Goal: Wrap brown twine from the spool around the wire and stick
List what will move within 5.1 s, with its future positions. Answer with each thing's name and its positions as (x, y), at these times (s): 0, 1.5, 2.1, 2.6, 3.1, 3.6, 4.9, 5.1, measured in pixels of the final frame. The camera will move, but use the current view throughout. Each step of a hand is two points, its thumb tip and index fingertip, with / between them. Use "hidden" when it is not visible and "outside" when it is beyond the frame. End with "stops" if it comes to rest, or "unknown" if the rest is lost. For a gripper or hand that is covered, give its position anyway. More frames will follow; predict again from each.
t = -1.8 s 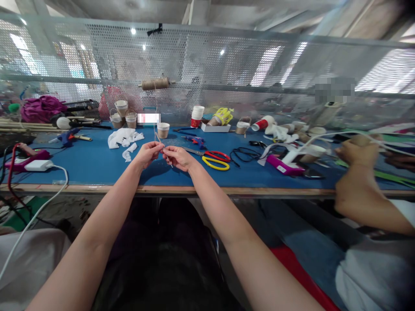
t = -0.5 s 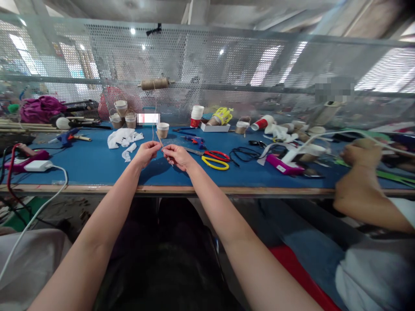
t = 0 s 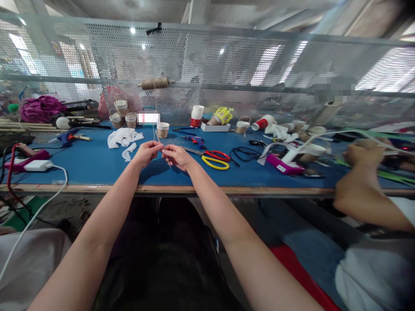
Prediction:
left hand: (165, 146)/(160, 148) (164, 145)/(159, 147) (164, 146)/(161, 147) (164, 147)/(161, 149) (167, 145)/(164, 148) (165, 147)/(161, 150) (169, 152)/(165, 154) (169, 151)/(165, 155)

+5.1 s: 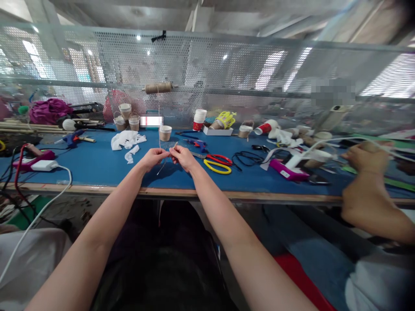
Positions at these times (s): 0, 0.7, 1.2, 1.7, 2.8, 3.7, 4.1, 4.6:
thin twine-wrapped wire stick: (168, 156) (168, 157) (170, 158) (169, 158) (168, 158) (168, 158) (169, 156) (169, 147)
brown twine strand: (160, 135) (159, 135) (160, 135) (160, 135) (159, 135) (159, 136) (159, 133) (162, 125)
left hand: (171, 154)/(167, 158) (172, 154)/(167, 158) (173, 155)/(166, 159) (172, 154)/(167, 159) (172, 155)/(167, 159) (172, 155)/(166, 159) (172, 154)/(166, 158) (171, 145)/(167, 149)
right hand: (166, 148)/(171, 153) (167, 148)/(171, 154) (166, 148)/(170, 154) (166, 148)/(168, 152) (165, 148)/(169, 154) (166, 147)/(169, 154) (165, 146)/(171, 153) (168, 137)/(171, 145)

